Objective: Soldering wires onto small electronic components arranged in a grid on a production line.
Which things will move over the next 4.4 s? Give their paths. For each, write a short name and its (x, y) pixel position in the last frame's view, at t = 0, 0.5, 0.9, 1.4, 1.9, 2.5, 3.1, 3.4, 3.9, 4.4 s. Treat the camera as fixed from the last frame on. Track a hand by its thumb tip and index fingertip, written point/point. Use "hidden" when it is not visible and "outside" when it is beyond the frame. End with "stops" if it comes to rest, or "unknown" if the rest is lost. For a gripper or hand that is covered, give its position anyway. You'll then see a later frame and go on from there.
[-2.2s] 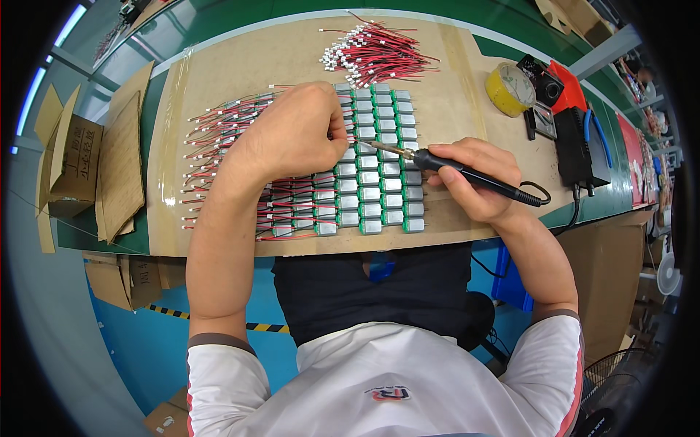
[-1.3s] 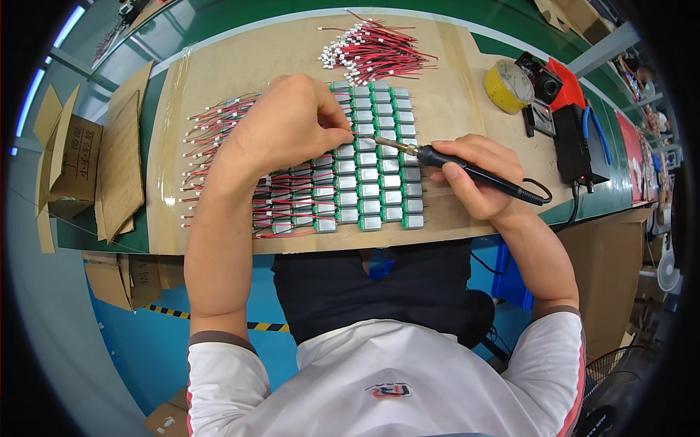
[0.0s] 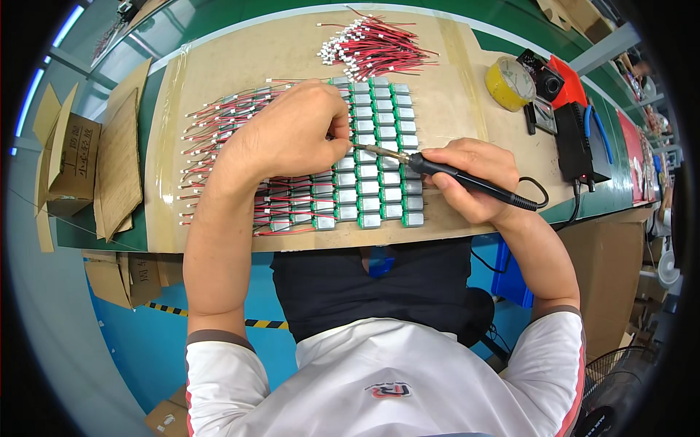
black soldering iron: (441, 170) (440, 171) (440, 172) (441, 172) (460, 148) (516, 131) (418, 37) (411, 34) (397, 36) (395, 41)
left hand: (337, 145)/(329, 137) (336, 145)/(328, 137) (335, 145)/(327, 137) (334, 144)/(328, 137) (336, 143)/(330, 137) (338, 144)/(332, 140) (340, 143)/(337, 142) (339, 143)/(332, 137) (323, 83)/(319, 76) (184, 212)/(184, 209)
right hand: (436, 175)/(428, 152) (435, 176)/(427, 153) (435, 177)/(427, 155) (436, 177)/(429, 153) (448, 150)/(448, 123) (505, 115)/(508, 91) (406, 45)/(397, 29) (404, 42)/(394, 27) (394, 40)/(377, 23) (394, 31)/(385, 16)

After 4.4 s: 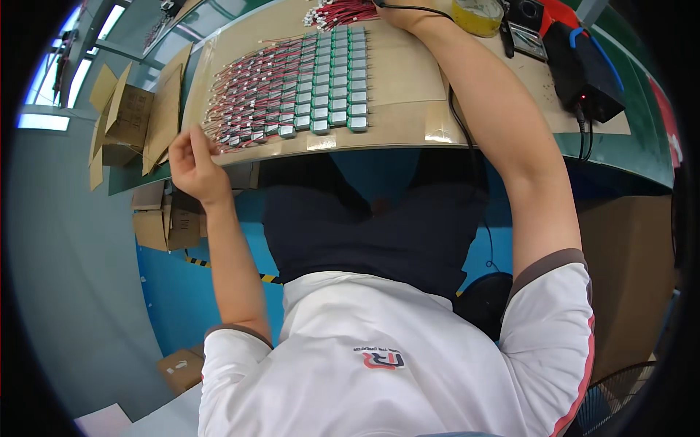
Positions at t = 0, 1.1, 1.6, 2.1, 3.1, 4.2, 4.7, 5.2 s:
black soldering iron: (381, 3) outside outside (354, 26) (370, 9) (358, 29) (359, 26) (378, 2)
red and black wire with white plug: hidden hidden hidden (324, 34) (317, 38) (322, 48) (323, 42) (310, 47)
left hand: (197, 127)/(199, 126) (223, 136)/(223, 138) (229, 111)/(227, 109) (326, 42)/(325, 30) (315, 52)/(314, 44) (323, 53)/(324, 52) stops
right hand: outside outside (364, 2)/outside (340, 38)/(323, 18) (346, 28)/(338, 7) (343, 47)/(330, 27) (343, 44)/(331, 26) (358, 14)/outside

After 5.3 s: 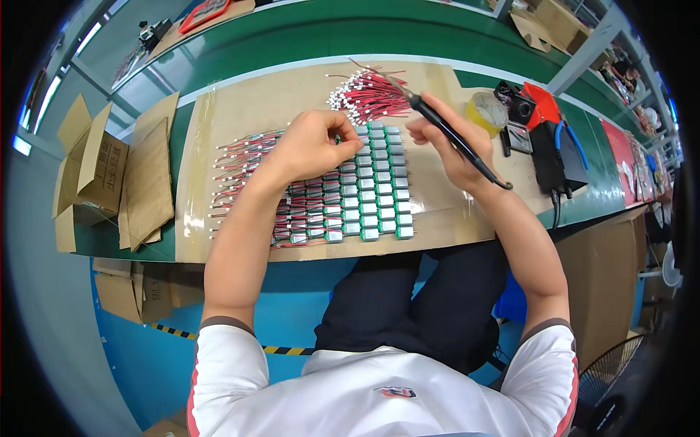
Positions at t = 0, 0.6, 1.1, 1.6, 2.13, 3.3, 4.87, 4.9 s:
black soldering iron: (436, 120) (449, 188) (437, 200) (434, 199) (431, 200) (431, 201) (387, 170) (387, 170)
red and black wire with white plug: (338, 139) (366, 144) (342, 176) stops
left hand: (358, 146)/(350, 147) (361, 148)/(353, 146) (339, 178)/(335, 170) (343, 183)/(337, 174) (342, 183)/(336, 175) (342, 184)/(336, 176) (344, 182)/(344, 171) (345, 182)/(344, 170)
right hand: (423, 131)/(423, 96) (447, 190)/(438, 169) (438, 203)/(426, 183) (433, 201)/(420, 183) (431, 204)/(419, 185) (427, 207)/(420, 185) (370, 178)/(361, 160) (370, 178)/(361, 160)

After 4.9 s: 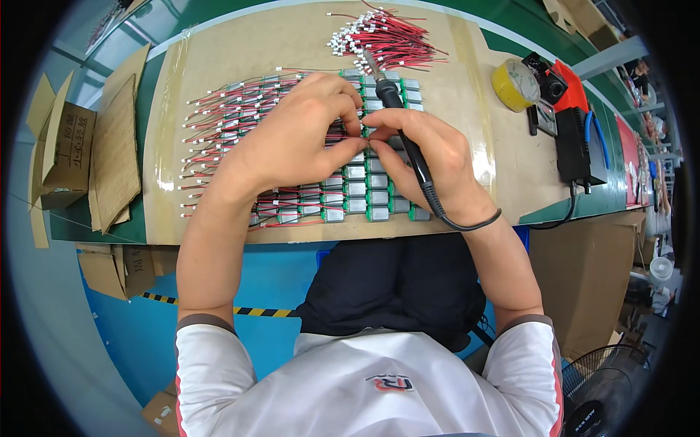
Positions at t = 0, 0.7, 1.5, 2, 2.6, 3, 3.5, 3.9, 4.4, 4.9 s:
black soldering iron: (406, 133) (458, 187) (446, 198) (445, 200) (445, 200) (454, 193) (465, 54) (422, 46) (431, 45) (455, 42)
red and black wire with white plug: (350, 137) (334, 144) (335, 142) (336, 142) (336, 142) (337, 141) hidden hidden hidden hidden
left hand: (348, 142)/(347, 128) (344, 151)/(337, 142) stops
right hand: (382, 140)/(373, 118) (444, 197)/(447, 158) (442, 202)/(438, 179) (442, 202)/(437, 181) (442, 203)/(437, 182) (447, 197)/(445, 171) (436, 47)/(428, 28) (406, 45)/(398, 30) (410, 42)/(403, 28) (423, 35)/(423, 15)

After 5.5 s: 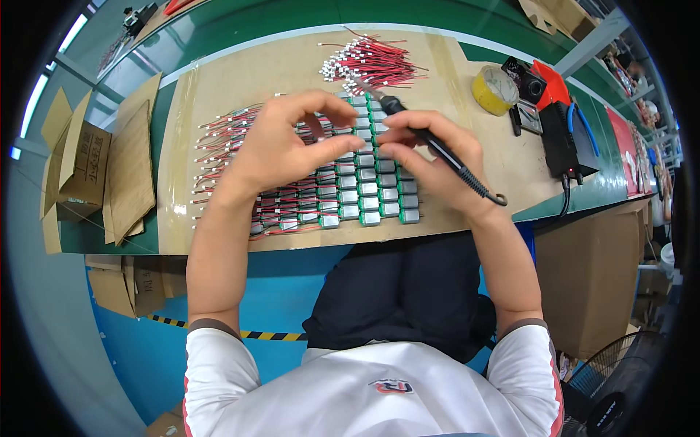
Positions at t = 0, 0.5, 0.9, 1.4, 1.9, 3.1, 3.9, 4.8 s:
black soldering iron: (425, 135) (409, 152) (447, 173) (441, 194) hidden (439, 195) stops
red and black wire with white plug: (352, 131) (361, 156) (351, 169) stops
left hand: (351, 141)/(351, 120) (352, 169)/(346, 163) (338, 175)/(334, 171) unknown
right hand: (392, 148)/(387, 119) (380, 162)/(378, 136) (440, 185)/(434, 150) (440, 198)/(429, 176) unknown

